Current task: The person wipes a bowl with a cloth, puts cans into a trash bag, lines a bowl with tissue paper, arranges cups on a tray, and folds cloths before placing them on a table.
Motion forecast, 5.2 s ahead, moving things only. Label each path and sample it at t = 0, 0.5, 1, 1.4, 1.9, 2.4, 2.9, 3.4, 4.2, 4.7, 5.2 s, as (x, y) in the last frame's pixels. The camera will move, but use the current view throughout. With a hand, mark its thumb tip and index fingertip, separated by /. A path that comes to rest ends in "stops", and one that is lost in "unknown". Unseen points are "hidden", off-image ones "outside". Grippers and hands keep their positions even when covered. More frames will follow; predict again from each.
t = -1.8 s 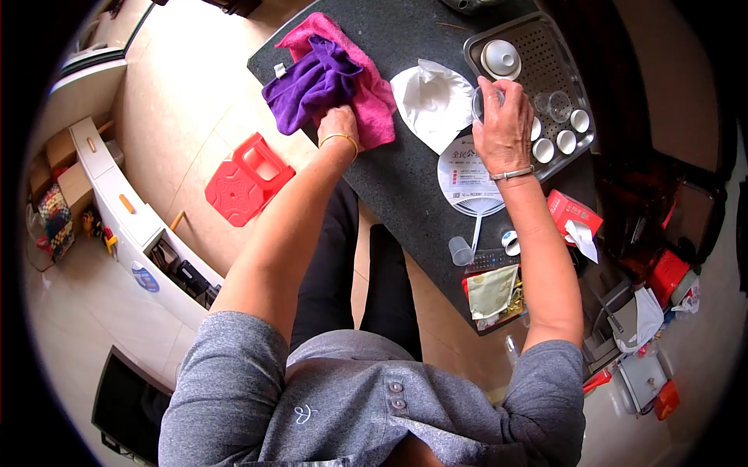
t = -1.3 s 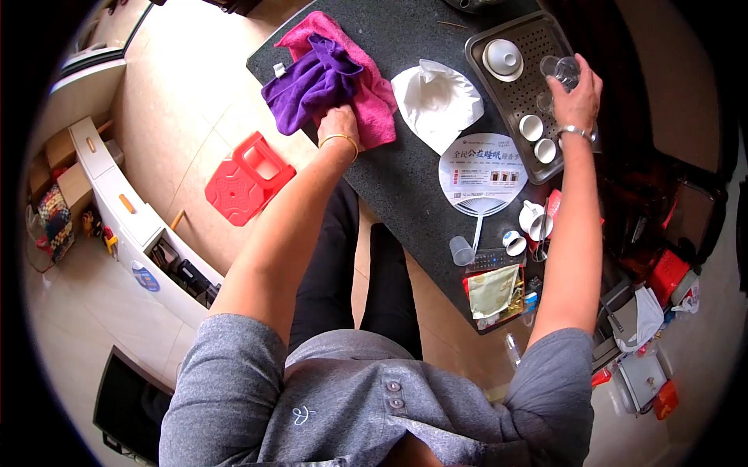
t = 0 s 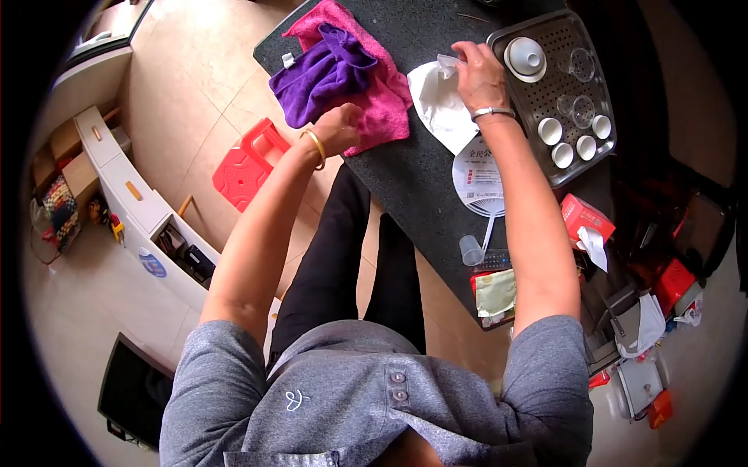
purple cloth: (321, 74) (321, 74) (321, 74) (321, 74) (321, 74) (321, 74) (321, 74) (321, 74) (318, 73) (373, 136) (327, 94)
pink cloth: (379, 91) (379, 91) (379, 91) (379, 91) (379, 91) (379, 91) (379, 91) (379, 91) (385, 112) (414, 180) (378, 137)
white tissue paper: (442, 105) (444, 104) (449, 105) (448, 102) (449, 107) (451, 106) (452, 106) (454, 93) stops
left hand: (357, 135)/(361, 119) (419, 84)/(412, 73) (431, 92)/(425, 87) (423, 81)/(418, 78) (422, 84)/(429, 75) (426, 82)/(429, 73) (427, 81)/(423, 76) (385, 144)/(382, 132) (375, 129)/(364, 77) (386, 193)/(397, 171) (343, 132)/(342, 117)
right hand: (458, 63)/(453, 50) (454, 66)/(447, 55) (459, 61)/(458, 58) (454, 51)/(454, 45) (442, 55)/(450, 53) (439, 52)/(449, 46) (447, 39)/(458, 23) (436, 137)/(456, 112) (426, 263)/(425, 251) (423, 285)/(421, 273) (467, 230)/(468, 226)

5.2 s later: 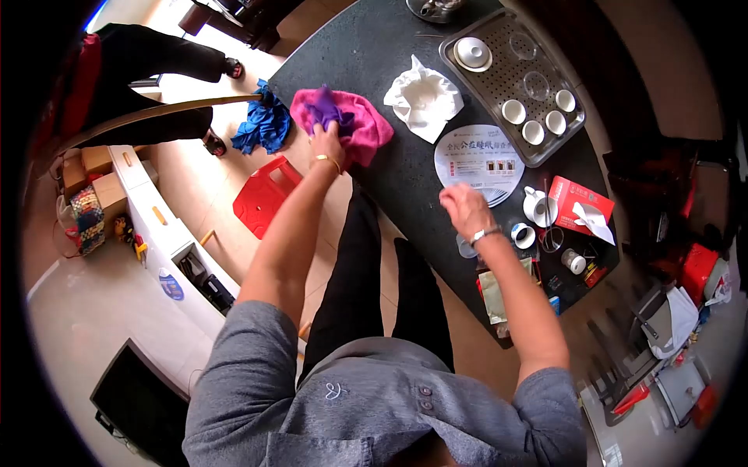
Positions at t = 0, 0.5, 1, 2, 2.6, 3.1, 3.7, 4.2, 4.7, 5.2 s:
purple cloth: (326, 114) (323, 100) (326, 100) (377, 198) (361, 290) (361, 357) (395, 398) (379, 390) (354, 401) (363, 401)
pink cloth: (358, 126) (345, 110) (346, 111) (404, 221) (392, 316) (392, 373) (421, 404) (408, 393) (364, 410) (384, 420)
thin wooden toothpick: (430, 35) hidden hidden hidden (536, 375) (545, 355) (538, 326) hidden hidden hidden
left hand: (337, 139)/(336, 126) (326, 114)/(327, 110) (328, 121)/(329, 109) (395, 229)/(393, 210) (375, 327)/(381, 307) (378, 391)/(380, 380) (415, 420)/(413, 412) (389, 412)/(387, 403) (364, 417)/(361, 408) (372, 414)/(368, 405)
right hand: (446, 200)/(446, 196) (415, 27)/(421, 31) (422, 34)/(422, 37) (536, 332)/(535, 331) (535, 378)/(536, 378) (545, 357)/(545, 357) (542, 331)/(544, 328) (547, 348)/(550, 342) (540, 362)/(539, 364) (557, 373)/(558, 374)

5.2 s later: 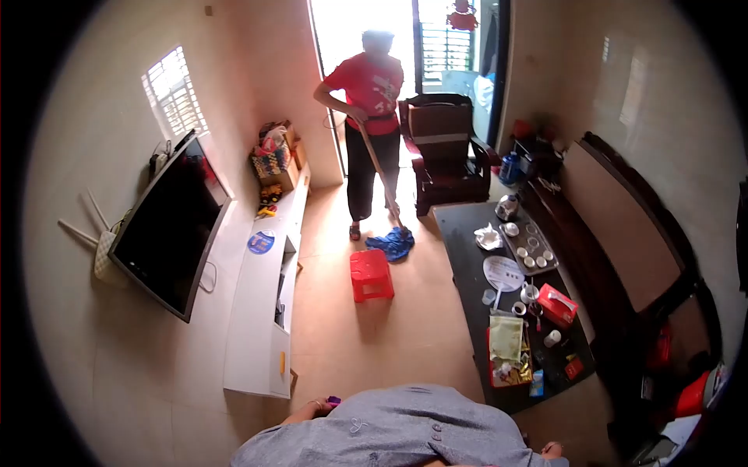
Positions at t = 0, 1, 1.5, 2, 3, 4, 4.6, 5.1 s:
purple cloth: (333, 400) (436, 357) (476, 346) (406, 351) (421, 356) (387, 326) (454, 386) outside
pink cloth: (370, 385) (442, 371) (461, 371) (485, 361) (480, 348) (416, 334) (462, 416) outside
left hand: (336, 409)/(337, 402) (418, 377)/(427, 365) (461, 366)/(469, 345) (395, 331)/(404, 330) (409, 356)/(419, 340) (397, 331)/(404, 316) (449, 398)/(463, 389) (508, 449)/(511, 446)
right hand: (546, 433)/(547, 435) (470, 373)/(475, 354) (458, 361)/(455, 355) (513, 354)/(496, 348) (485, 343)/(485, 336) (445, 372)/(449, 355) (474, 411)/(478, 409) outside

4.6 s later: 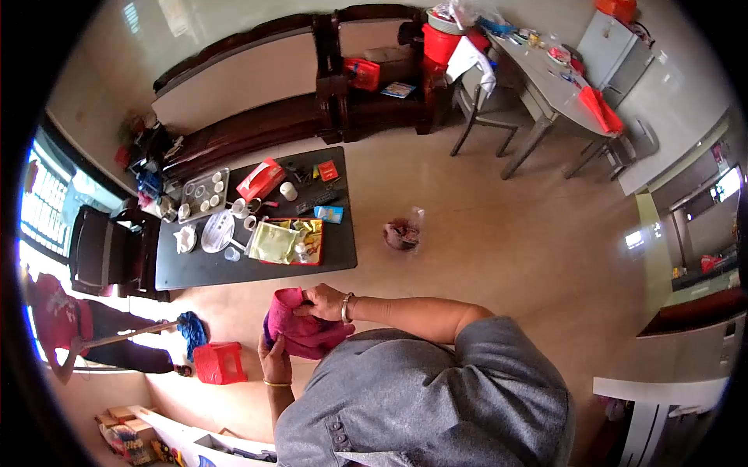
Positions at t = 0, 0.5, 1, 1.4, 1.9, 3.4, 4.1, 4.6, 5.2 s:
purple cloth: (268, 333) (430, 247) (396, 277) (311, 313) (258, 330) (244, 372) (315, 453) outside outside
pink cloth: (304, 326) (410, 245) (388, 287) (309, 346) (256, 405) (307, 417) outside outside outside
left hand: (281, 339)/(273, 323) (360, 271)/(358, 266) (376, 274)/(367, 269) (283, 329)/(290, 329) (230, 400)/(237, 396) (287, 414)/(287, 421) (335, 466)/outside outside outside
right hand: (296, 315)/(299, 307) (426, 218)/(420, 216) (391, 279)/(389, 261) (310, 326)/(305, 317) (240, 322)/(237, 318) (224, 362)/(219, 378) (286, 465)/outside outside outside

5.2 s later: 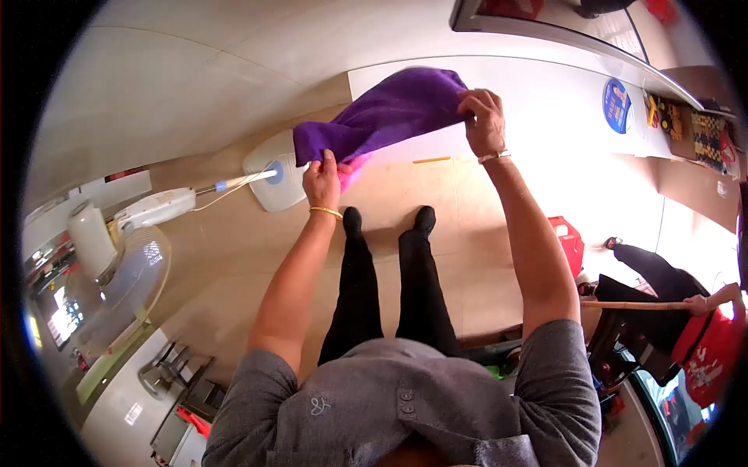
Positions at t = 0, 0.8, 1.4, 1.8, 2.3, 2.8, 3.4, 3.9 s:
purple cloth: (383, 114) (386, 111) (448, 102) (421, 101) stops
pink cloth: (352, 169) (358, 153) (326, 220) (327, 213) (363, 191) (379, 148) (396, 140) (397, 142)
left hand: (329, 149)/(336, 169) (344, 124)/(341, 131) (320, 211)/(321, 215) (330, 222)/(325, 216) (351, 216)/(335, 171) (337, 165)/(329, 152) (359, 152)/(362, 139) (362, 141)/(356, 138)
right hand: (471, 110)/(464, 107) (466, 114)/(476, 101) (500, 94)/(511, 97) (405, 122)/(416, 92) (354, 210)/(359, 202) (409, 154)/(405, 146) (440, 169)/(444, 163) (432, 167)/(437, 165)

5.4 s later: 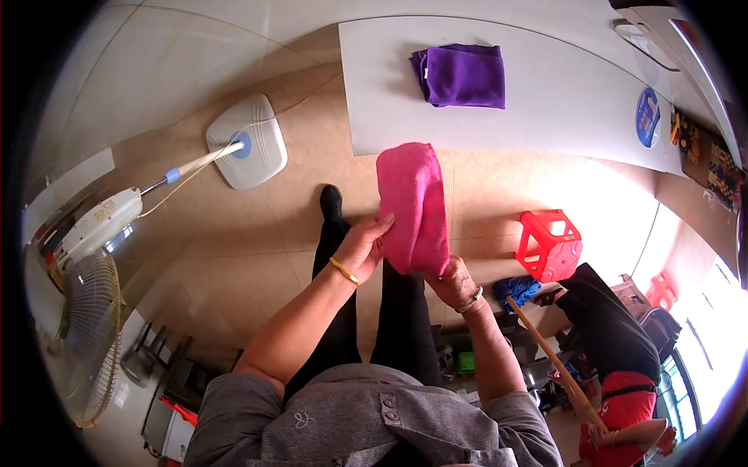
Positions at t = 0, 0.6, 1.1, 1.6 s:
purple cloth: (460, 76) (460, 76) (460, 76) (388, 67)
pink cloth: (413, 210) (417, 148) (462, 75) (408, 41)
left hand: (390, 215)/(403, 214) (434, 112)/(409, 81) (383, 161)/(374, 145) (341, 307)/(331, 291)
right hand: (419, 273)/(417, 259) (426, 176)/(437, 156) (502, 96)/(530, 90) (419, 55)/(449, 28)

